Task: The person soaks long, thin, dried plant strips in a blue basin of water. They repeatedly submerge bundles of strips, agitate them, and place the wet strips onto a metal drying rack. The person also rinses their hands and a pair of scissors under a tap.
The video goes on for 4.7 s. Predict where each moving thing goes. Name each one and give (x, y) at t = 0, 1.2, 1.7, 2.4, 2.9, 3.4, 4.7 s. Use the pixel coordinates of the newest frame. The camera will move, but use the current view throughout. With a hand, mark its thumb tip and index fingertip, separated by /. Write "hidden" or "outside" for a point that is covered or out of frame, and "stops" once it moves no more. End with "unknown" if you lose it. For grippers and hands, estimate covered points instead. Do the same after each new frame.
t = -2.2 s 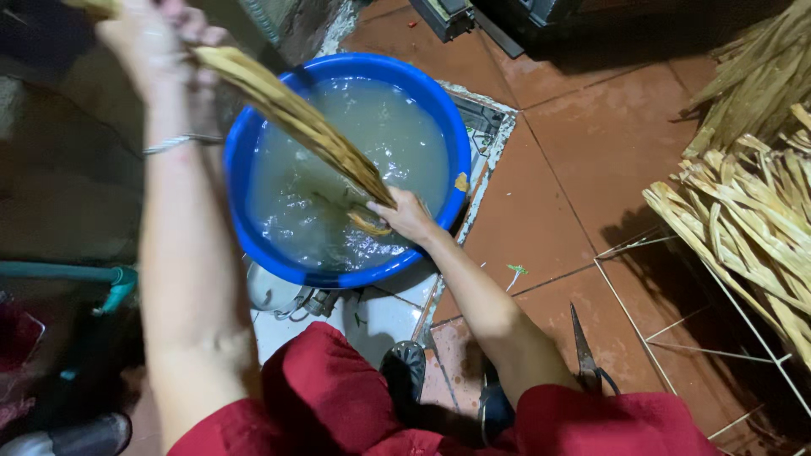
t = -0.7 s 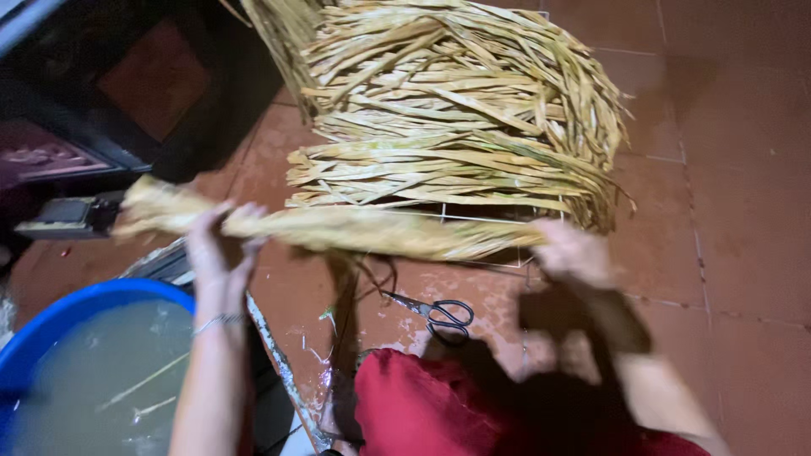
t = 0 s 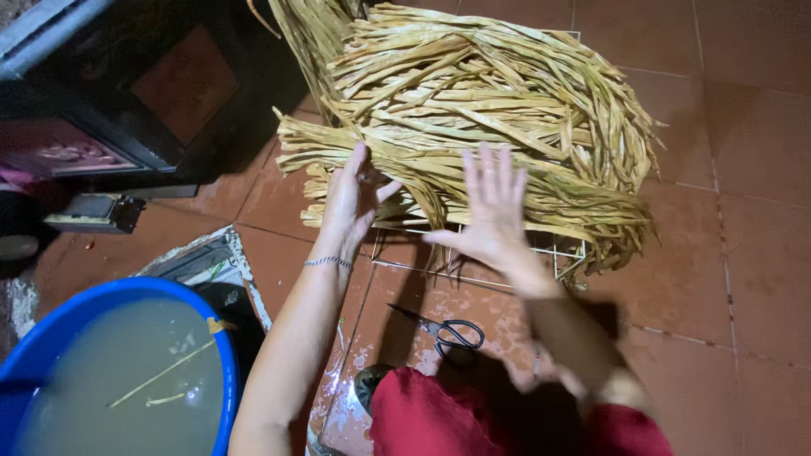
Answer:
black-handled metal scissors: (433, 328) (433, 328) (436, 332) (440, 312) (345, 331) (252, 366) (252, 366)
left hand: (358, 146)/(376, 146) (284, 230)/(289, 236) (185, 339)/(182, 341) outside outside outside outside
right hand: (434, 237)/(475, 153) (445, 193)/(438, 160) (465, 318)/(469, 305) (459, 320)/(468, 307) (386, 319)/(381, 309) (303, 337)/(301, 328) outside

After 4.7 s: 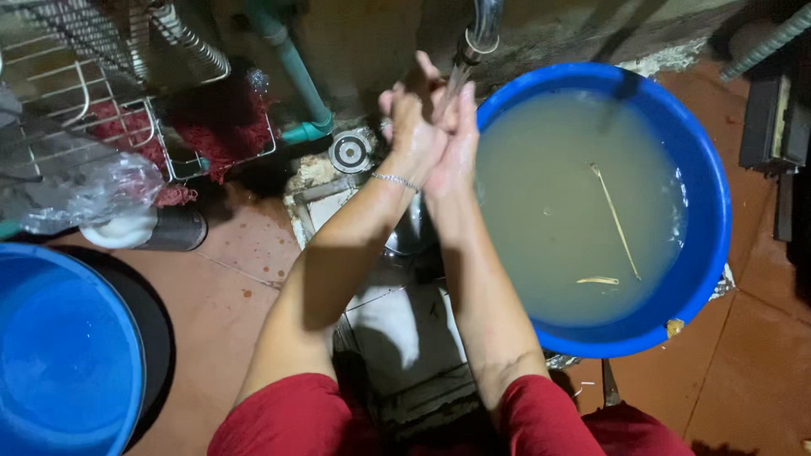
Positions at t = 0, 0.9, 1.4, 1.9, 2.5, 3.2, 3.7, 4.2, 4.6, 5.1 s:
long thin plant strip: (616, 222) (616, 222) (616, 222) (616, 222) (616, 222) (616, 222) (616, 222) (616, 222) (616, 222) (587, 220)
short plant strip piece: (598, 280) (598, 280) (598, 280) (598, 280) (598, 280) (598, 280) (598, 280) (598, 280) (635, 275) (682, 268)
left hand: (434, 67)/(437, 86) (459, 189)/(469, 191) (386, 98)/(436, 100) (438, 143)/(443, 146) (430, 92)/(418, 92) (430, 148)/(461, 160) (425, 139)/(434, 145) (413, 133)/(408, 138) (395, 167)/(396, 165) (400, 175)/(403, 176)
right hand: (458, 95)/(420, 82) (431, 75)/(418, 82) (431, 90)/(419, 85) (399, 107)/(417, 80) (369, 159)/(451, 137) (452, 95)/(431, 98) (437, 136)/(451, 115) (508, 208)/(471, 173) (588, 296)/(588, 291) (582, 271)/(584, 266)

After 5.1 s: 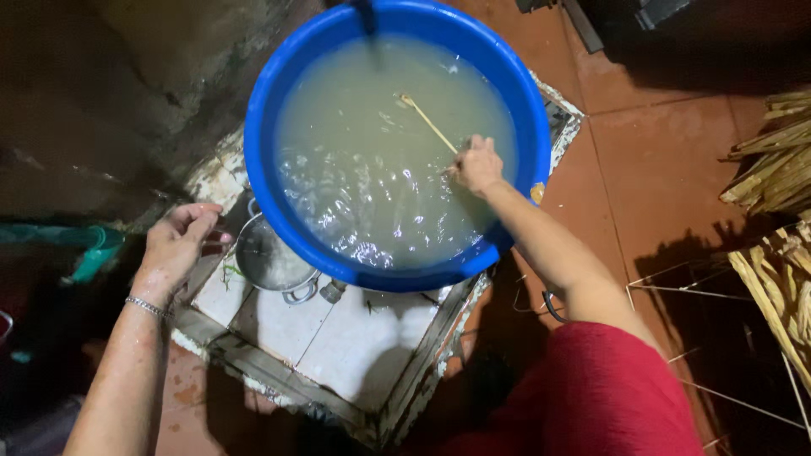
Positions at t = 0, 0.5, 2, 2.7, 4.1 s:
black-handled metal scissors: (549, 300) (549, 300) (552, 286) (560, 205) (395, 238)
long thin plant strip: (433, 127) (516, 58) (609, 118) stops
short plant strip piece: (519, 132) (541, 89) (626, 132) stops
left hand: (210, 216)/(218, 212) (201, 222)/(207, 218) (231, 293)/(228, 266) (231, 326)/(220, 308) (386, 227)/(393, 230)
right hand: (459, 175)/(458, 169) (554, 110)/(551, 99) (561, 305)/(568, 283) (547, 216)/(564, 194) (495, 226)/(499, 209)

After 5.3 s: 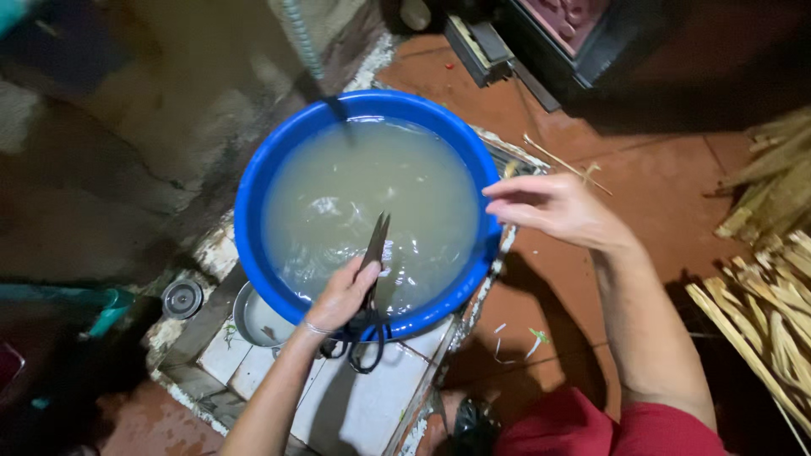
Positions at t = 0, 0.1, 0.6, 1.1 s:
black-handled metal scissors: (369, 285) (353, 267) (338, 255) (346, 224)
left hand: (376, 266)/(380, 264) (354, 248)/(366, 253) (346, 237)/(334, 252) (354, 202)/(352, 216)
right hand: (510, 217)/(497, 198) (504, 222)/(488, 200) (429, 251)/(423, 234) (385, 243)/(375, 236)

